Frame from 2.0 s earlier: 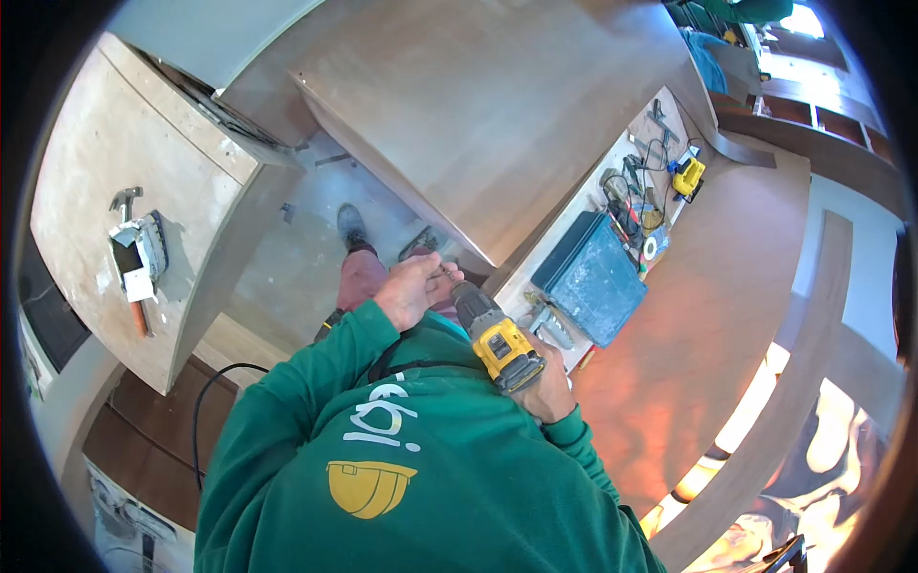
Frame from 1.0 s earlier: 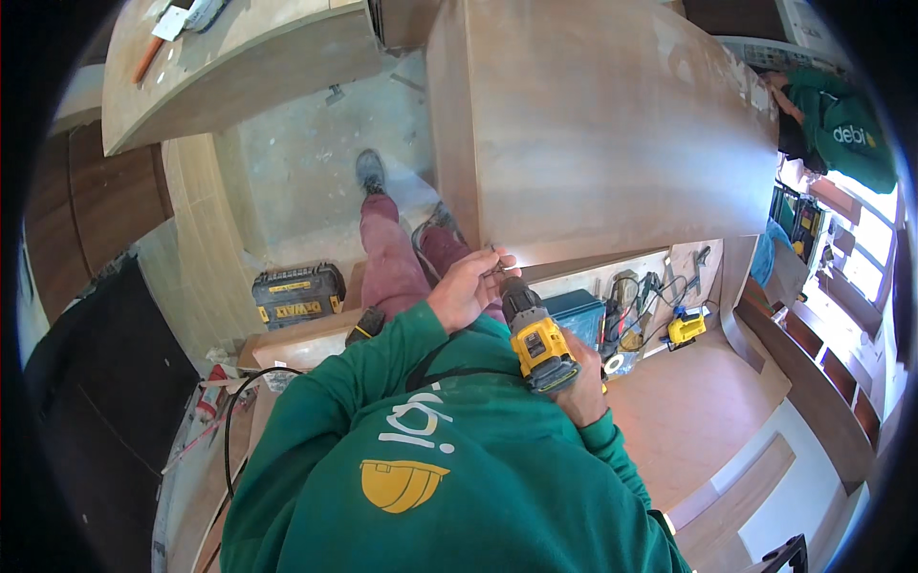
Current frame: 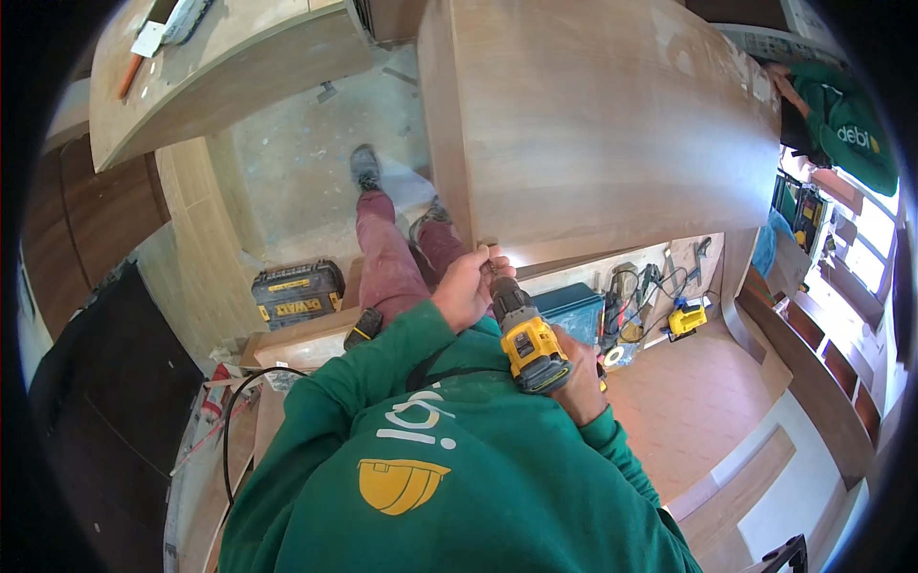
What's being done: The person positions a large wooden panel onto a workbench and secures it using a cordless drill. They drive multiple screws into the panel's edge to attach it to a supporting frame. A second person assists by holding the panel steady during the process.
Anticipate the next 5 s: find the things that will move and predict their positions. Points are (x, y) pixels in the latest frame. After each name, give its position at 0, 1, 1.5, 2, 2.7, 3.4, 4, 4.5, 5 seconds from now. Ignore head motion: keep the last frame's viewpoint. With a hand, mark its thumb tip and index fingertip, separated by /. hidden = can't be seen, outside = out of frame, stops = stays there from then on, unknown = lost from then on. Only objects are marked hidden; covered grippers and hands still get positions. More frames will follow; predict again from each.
yellow and black cordless drill: (528, 341) (533, 341) (535, 340) (532, 339) (532, 338) (532, 338) (543, 326) stops
left hand: (486, 246)/(501, 249) (490, 244)/(503, 249) (491, 244)/(502, 250) (486, 242)/(502, 250) (491, 245)/(502, 250) (488, 241)/(501, 252) (471, 253)/(495, 255) (473, 254)/(492, 249) (471, 252)/(471, 246)
right hand: (522, 362)/(538, 341) (531, 356)/(546, 338) (533, 356)/(546, 336) (534, 356)/(546, 331) (536, 351)/(547, 333) (534, 351)/(544, 323) stops

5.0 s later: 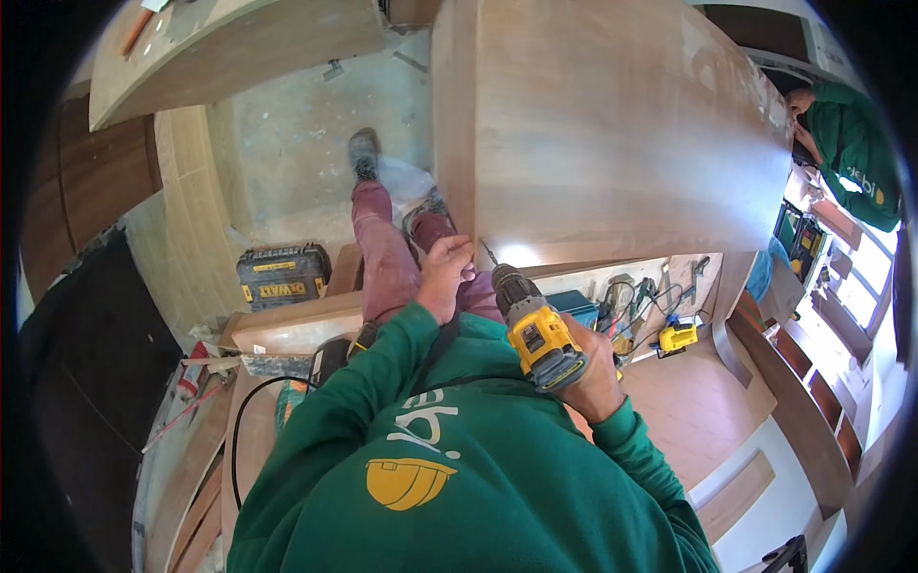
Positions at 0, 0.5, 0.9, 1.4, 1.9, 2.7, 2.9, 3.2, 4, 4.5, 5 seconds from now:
yellow and black cordless drill: (538, 334) (534, 338) (534, 339) (529, 338) (527, 337) (526, 335) (526, 334) (522, 332) (525, 310) (520, 280) (466, 227)
left hand: (467, 247)/(468, 240) (479, 257)/(471, 249) (479, 258)/(471, 250) (478, 261)/(472, 255) (478, 264)/(473, 256) (480, 266)/(472, 243) (479, 265)/(470, 242) (479, 265)/(470, 243) (469, 232)/(469, 239) outside outside
right hand: (528, 362)/(546, 332) (526, 362)/(547, 336) (533, 355)/(551, 333) (532, 350)/(547, 325) (531, 349)/(546, 320) (527, 344)/(543, 315) (527, 340)/(541, 312) (526, 338)/(539, 308) (526, 338)/(540, 307) (512, 325)/(528, 294) (453, 274)/(476, 241)

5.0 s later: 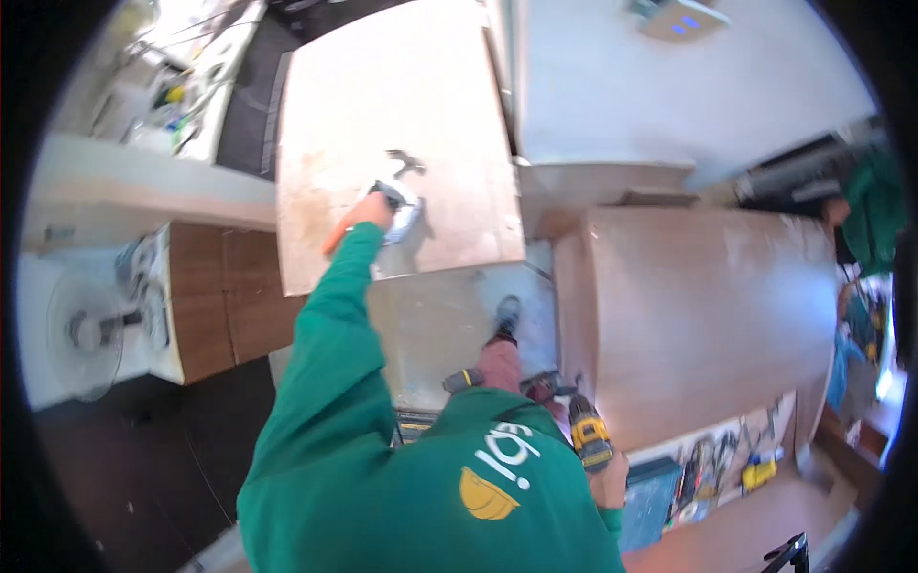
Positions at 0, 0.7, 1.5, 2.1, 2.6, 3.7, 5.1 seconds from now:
yellow and black cordless drill: (590, 434) (602, 455) (621, 472) (628, 468) (616, 457) (652, 398) (643, 388)
black screw: hidden hidden hidden hidden (593, 378) (600, 338) (610, 334)
left hand: (386, 209)/(382, 207) (375, 201)/(368, 189) (596, 331)/(600, 331) (595, 361)/(601, 355) (593, 379)/(594, 377) (602, 343)/(610, 343) (605, 334)/(612, 337)
right hand: (581, 460)/(595, 441) (595, 476)/(607, 458) (614, 496)/(624, 475) (615, 486)/(627, 474) (602, 475)/(622, 448) (625, 416)/(638, 409) (631, 411)/(644, 390)

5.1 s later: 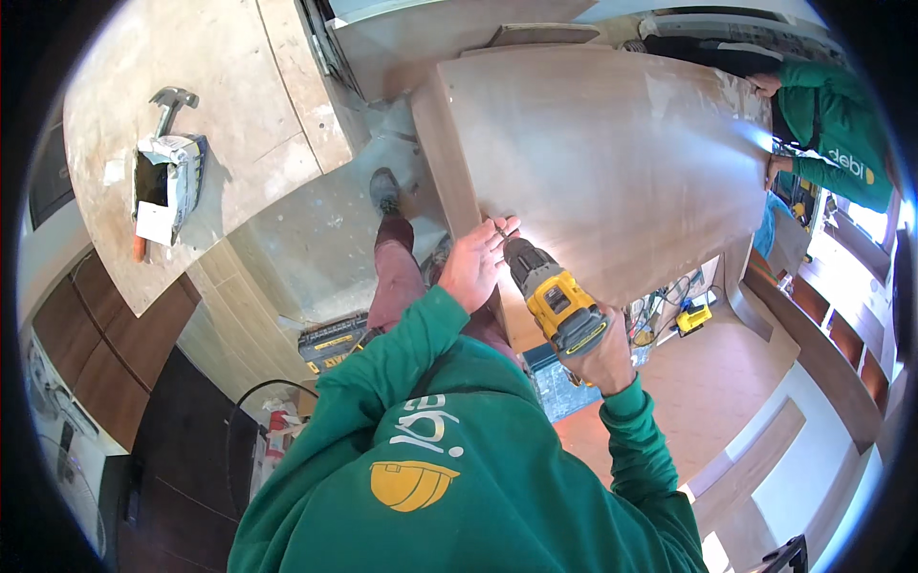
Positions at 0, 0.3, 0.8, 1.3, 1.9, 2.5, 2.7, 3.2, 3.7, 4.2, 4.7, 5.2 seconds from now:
yellow and black cordless drill: (556, 301) (557, 300) (553, 300) (551, 298) (549, 296) (555, 298) (560, 292) (565, 274) (566, 279) (570, 269) (594, 268) (603, 269)
claw hammer with orange handle: (149, 178) (149, 178) (149, 178) (149, 178) (149, 178) (149, 178) (149, 178) (149, 178) (169, 150) (99, 234) (395, 314) (454, 291)
left hand: (492, 223)/(502, 225) (490, 222)/(501, 225) (488, 212)/(502, 210) (485, 214)/(498, 212) (482, 227)/(472, 221) (482, 230)/(481, 226) (490, 231)/(482, 229) (429, 182)/(431, 176) (179, 124)/(169, 123) unknown
right hand: (546, 334)/(559, 303) (542, 335)/(557, 303) (536, 333)/(555, 298) (544, 327)/(558, 289) (547, 324)/(559, 288) (548, 327)/(562, 291) (548, 327)/(562, 289) (567, 308)/(566, 284) (563, 316)/(569, 278) (561, 301)/(566, 281) (584, 304)/(584, 274) (590, 303)/(586, 284)

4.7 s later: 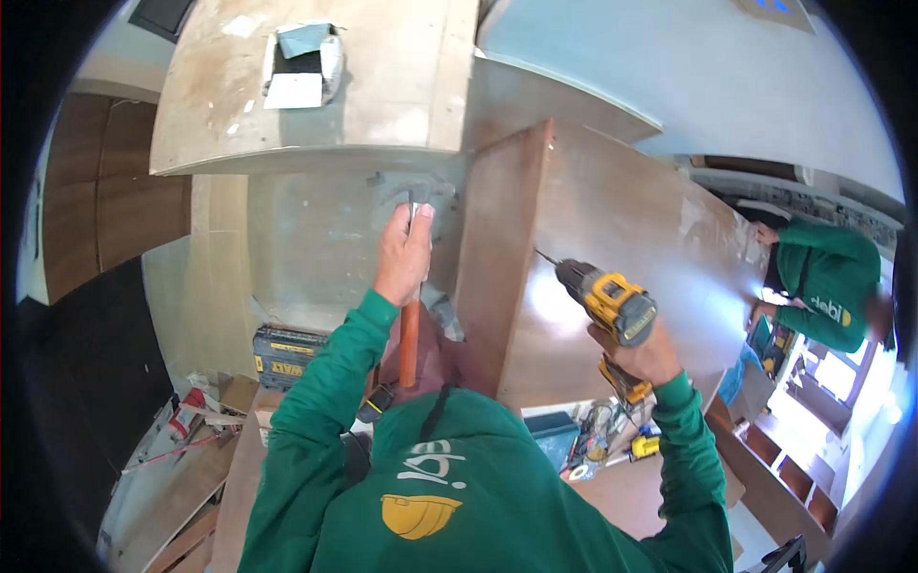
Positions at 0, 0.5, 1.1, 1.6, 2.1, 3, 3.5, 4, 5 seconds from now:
yellow and black cordless drill: (610, 299) (616, 304) (614, 311) (612, 308) (605, 314) (592, 314) (591, 315) (586, 311) (576, 320)
claw hammer with orange handle: (410, 291) (459, 311) (487, 325) (498, 330) (502, 330) (501, 333) (500, 335) (501, 335) (374, 124)
left hand: (430, 209)/(435, 223) (452, 245)/(457, 254) (498, 263)/(495, 269) (533, 283)/(502, 277) (533, 283)/(505, 278) (532, 291)/(504, 277) (528, 292)/(504, 282) (526, 295)/(503, 284) (408, 56)/(390, 51)
right hand: (594, 330)/(599, 305) (598, 334)/(598, 316) (601, 341)/(599, 327) (601, 340)/(602, 323) (597, 347)/(605, 313) (586, 337)/(606, 313) (590, 333)/(602, 311) (587, 326)/(601, 305) (588, 343)/(597, 327)

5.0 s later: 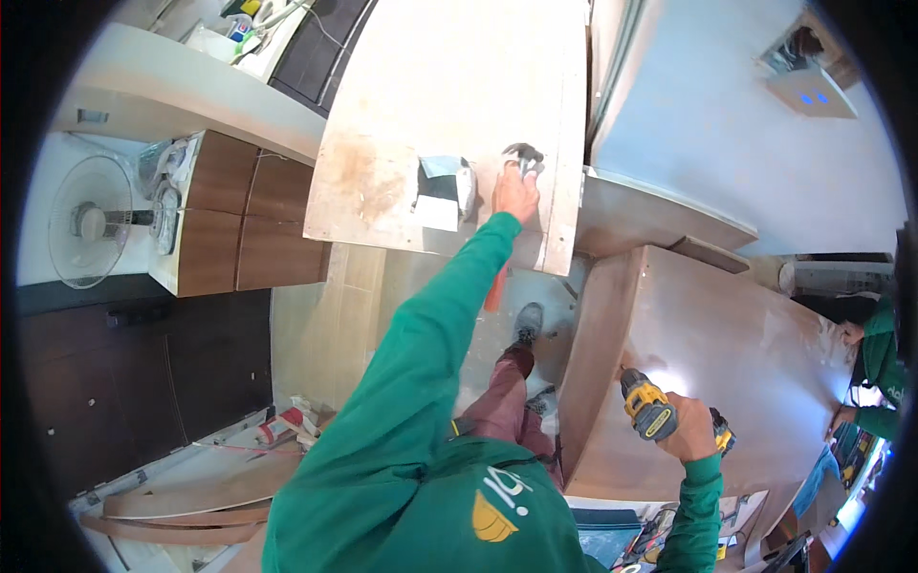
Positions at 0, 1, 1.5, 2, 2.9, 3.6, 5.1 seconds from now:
yellow and black cordless drill: (647, 404) (618, 430) (620, 478) (584, 515) (611, 480) (615, 462) (607, 466)
claw hammer with orange handle: (506, 229) (491, 198) stops
black screw: hidden hidden hidden (578, 440) (596, 405) (597, 401) hidden
left hand: (533, 177)/(518, 170) (445, 174)/(444, 170) (553, 293)/(557, 296) (576, 424)/(580, 426) (598, 403)/(602, 406) (598, 399)/(608, 403) (595, 396)/(602, 403)
right hand: (653, 424)/(662, 411) (611, 449)/(628, 428) (598, 488)/(606, 483) (568, 523)/(590, 504) (588, 492)/(600, 482) (599, 481)/(613, 465) (589, 480)/(611, 457)

